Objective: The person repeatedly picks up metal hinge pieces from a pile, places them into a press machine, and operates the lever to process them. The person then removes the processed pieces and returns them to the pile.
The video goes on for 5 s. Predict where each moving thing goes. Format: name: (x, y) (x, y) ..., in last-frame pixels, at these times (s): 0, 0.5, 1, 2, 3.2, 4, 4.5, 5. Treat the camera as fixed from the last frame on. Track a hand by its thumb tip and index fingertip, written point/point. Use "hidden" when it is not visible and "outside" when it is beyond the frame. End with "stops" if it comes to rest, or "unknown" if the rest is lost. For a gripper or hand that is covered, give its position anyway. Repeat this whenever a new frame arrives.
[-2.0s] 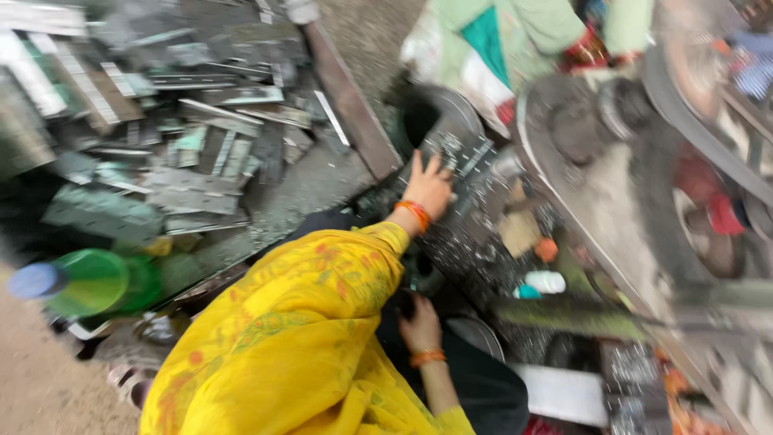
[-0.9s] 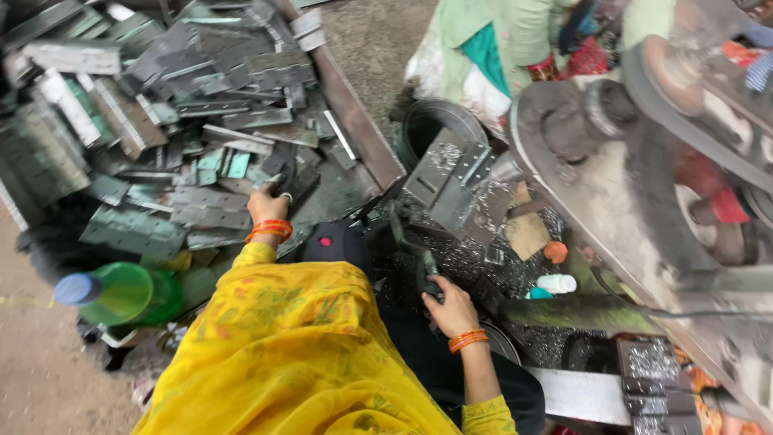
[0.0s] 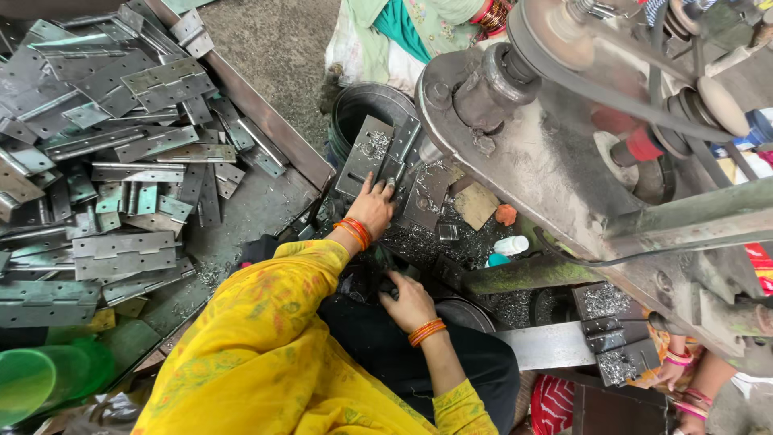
black machine lever handle: (389, 286) (390, 293) (382, 307) (375, 312) (404, 304) (404, 304) (390, 286) (391, 292)
steel hinge: (391, 176) (395, 171) (398, 167) (408, 149) (391, 215) (391, 195) (395, 180) (398, 171)
left hand: (386, 214)/(389, 203) (384, 207)/(380, 201) (385, 201)/(383, 194) (401, 189)/(394, 176) (378, 225)/(381, 212) (384, 206)/(382, 192) (384, 219)/(380, 202) (379, 208)/(379, 201)
right hand: (381, 295)/(389, 272) (384, 298)/(390, 273) (376, 314)/(383, 286) (371, 320)/(379, 294) (399, 270)/(409, 245) (396, 237)/(396, 214) (386, 294)/(395, 264) (387, 300)/(394, 274)

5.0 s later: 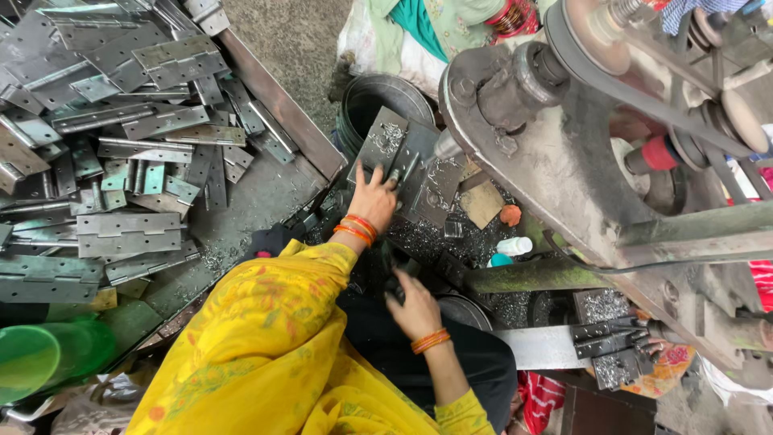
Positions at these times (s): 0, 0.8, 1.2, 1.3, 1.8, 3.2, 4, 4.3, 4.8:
black machine lever handle: (395, 290) (380, 304) (394, 283) (390, 292) (397, 280) stops
steel hinge: (408, 168) (409, 155) (411, 158) (411, 158) (415, 149) (417, 137) stops
steel hinge: hidden hidden hidden hidden hidden hidden (230, 186) (230, 184) (382, 155)
brownish steel hinge: (209, 134) (209, 134) (209, 134) (209, 134) (209, 134) (209, 134) (209, 134) (260, 179) (257, 176)
left hand: (386, 205)/(385, 196) (400, 188)/(395, 183) (394, 196)/(393, 188) (391, 198)/(393, 190) (402, 191)/(397, 180) (193, 175)/(194, 147) (221, 186)/(233, 172) (220, 177)/(225, 169) (384, 171)/(382, 144)
right hand: (389, 298)/(397, 272) (373, 310)/(381, 281) (389, 291)/(394, 269) (383, 303)/(391, 278) (392, 290)/(398, 267) (392, 287)/(397, 266) (390, 290)/(396, 268) (387, 290)/(393, 269) (381, 285)/(388, 262)

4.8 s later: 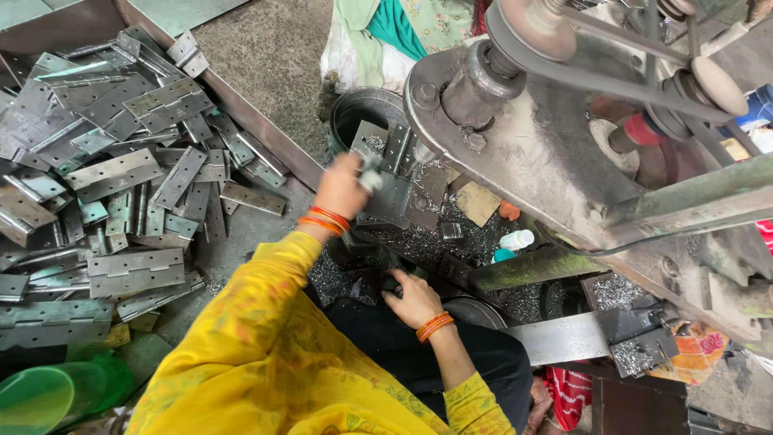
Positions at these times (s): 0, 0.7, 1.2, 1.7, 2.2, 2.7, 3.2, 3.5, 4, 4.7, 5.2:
black machine lever handle: (393, 285) (384, 303) (392, 287) (394, 289) (389, 311) (391, 311) (383, 320) (396, 293) (389, 301) (397, 290) (408, 304)
steel hinge: (367, 167) (389, 183) (386, 174) (392, 170) (396, 179) (399, 176) (403, 164) (399, 158) (399, 154) (386, 205) (419, 206)
left hand: (372, 181)/(366, 156) (373, 225)/(388, 204) (376, 206)/(377, 193) (381, 206)/(378, 201) (384, 207)/(379, 202) (385, 205)/(383, 200) (390, 207)/(385, 205) (390, 196)/(389, 184) (388, 189)/(385, 179) (381, 228)/(380, 219) (393, 193)/(390, 177)
right hand: (383, 293)/(388, 271) (378, 319)/(384, 289) (388, 303)/(391, 278) (388, 301)/(393, 278) (384, 317)/(387, 289) (383, 310)/(387, 285) (374, 328)/(381, 302) (391, 306)/(396, 283) (382, 307)/(387, 282) (383, 289)/(391, 258) (435, 228)/(443, 221)

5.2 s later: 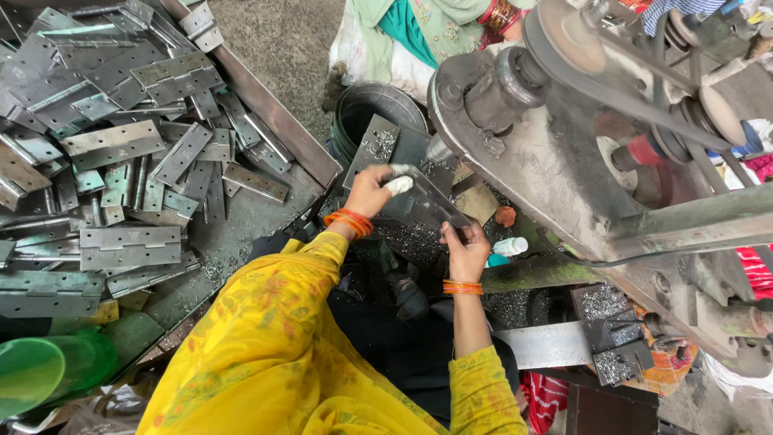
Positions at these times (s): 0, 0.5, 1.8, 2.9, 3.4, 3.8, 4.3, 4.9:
black machine lever handle: (408, 297) (408, 297) (383, 296) (388, 308) (405, 284) (405, 281) (398, 280) (393, 277)
steel hinge: (431, 201) (400, 193) (405, 163) (420, 147) (411, 142) stops
steel hinge: (184, 155) (184, 155) (184, 155) (184, 155) (174, 169) (180, 154) (204, 140) (402, 188)
left hand: (406, 186)/(405, 169) (385, 229)/(388, 200) (389, 194)/(389, 189) (411, 188)/(407, 182) (234, 163)/(233, 160) (193, 175)/(188, 157) (230, 160)/(213, 138) (385, 231)/(376, 214)
right hand: (443, 224)/(451, 217) (398, 242)/(403, 217) (379, 304)/(386, 279) (377, 316)/(387, 292) (396, 287)/(402, 266) (394, 286)/(399, 265) (390, 287)/(394, 265) (385, 284)/(392, 262)

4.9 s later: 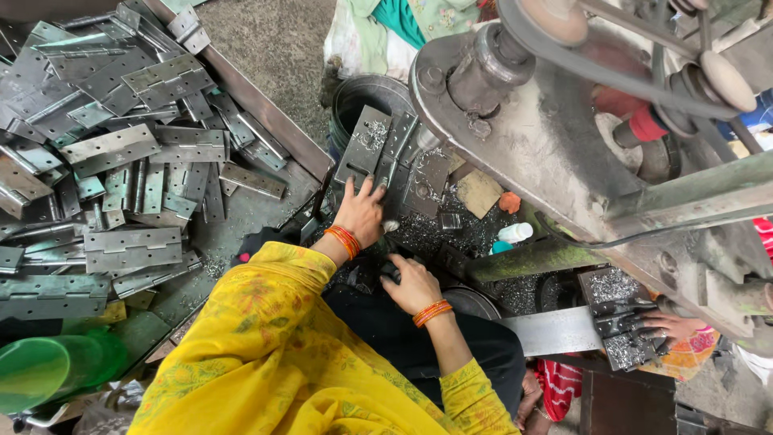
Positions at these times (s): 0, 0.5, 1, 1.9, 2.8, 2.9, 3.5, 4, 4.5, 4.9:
black machine lever handle: (390, 272) (383, 288) (391, 278) (372, 306) (376, 300) (384, 292) (390, 272) (403, 294) (403, 294) (376, 290)
steel hinge: (389, 181) (389, 167) (390, 154) (398, 149) (404, 139) (399, 145) (386, 178) (416, 197) (387, 183) (392, 168)
left hand: (381, 227)/(372, 209) (375, 207)/(373, 194) (383, 194)/(382, 186) (389, 189)/(388, 182) (396, 177)/(391, 164) (391, 181)/(388, 171) (378, 210)/(377, 199) (398, 184)/(398, 174) (379, 222)/(379, 199) (379, 205)/(380, 188)
right hand: (382, 280)/(389, 257) (377, 300)/(386, 272) (387, 290)/(392, 267) (365, 314)/(370, 288) (375, 312)/(377, 285) (377, 300)/(386, 272) (378, 279)/(389, 254) (431, 222)/(438, 211) (394, 234)/(393, 204) (373, 307)/(378, 272)

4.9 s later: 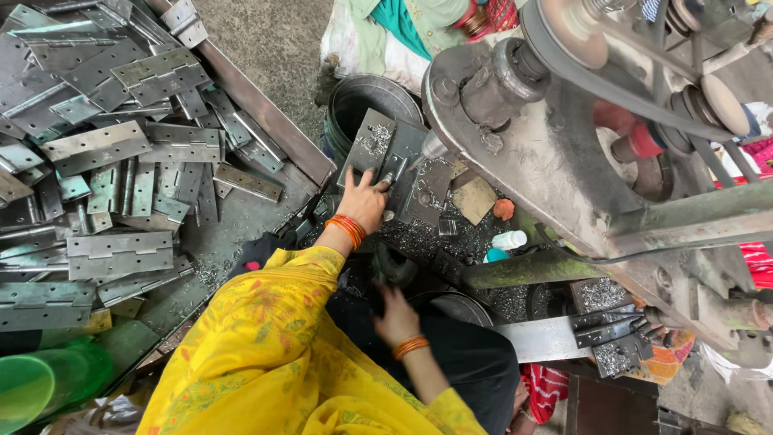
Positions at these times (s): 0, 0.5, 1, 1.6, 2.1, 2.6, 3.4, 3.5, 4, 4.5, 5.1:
black machine lever handle: (378, 300) (388, 293) (391, 280) (392, 286) (382, 301) (396, 284) (395, 284) (395, 283) (395, 281) (393, 281) (376, 305)
steel hinge: (395, 176) (395, 168) (397, 151) (401, 151) (401, 148) (408, 143) stops
steel hinge: hidden hidden hidden hidden hidden (217, 155) (255, 193) (264, 180) (388, 190) (391, 183) (394, 174)
left hand: (380, 213)/(381, 195) (383, 200)/(383, 192) (393, 189)/(389, 183) (398, 196)/(390, 182) (386, 184)/(380, 169) (217, 164)/(213, 156) (249, 199)/(250, 194) (264, 183)/(262, 176) (389, 179)/(385, 160) (381, 226)/(380, 201) (380, 212)/(377, 206)
right hand: (373, 316)/(379, 281) (383, 305)/(389, 278) (390, 297)/(392, 271) (390, 299)/(392, 276) (382, 307)/(386, 283) (391, 291)/(395, 271) (390, 290)/(393, 270) (388, 289)/(392, 268) (388, 288)/(393, 264) (385, 288)/(390, 266) (374, 317)/(379, 289)

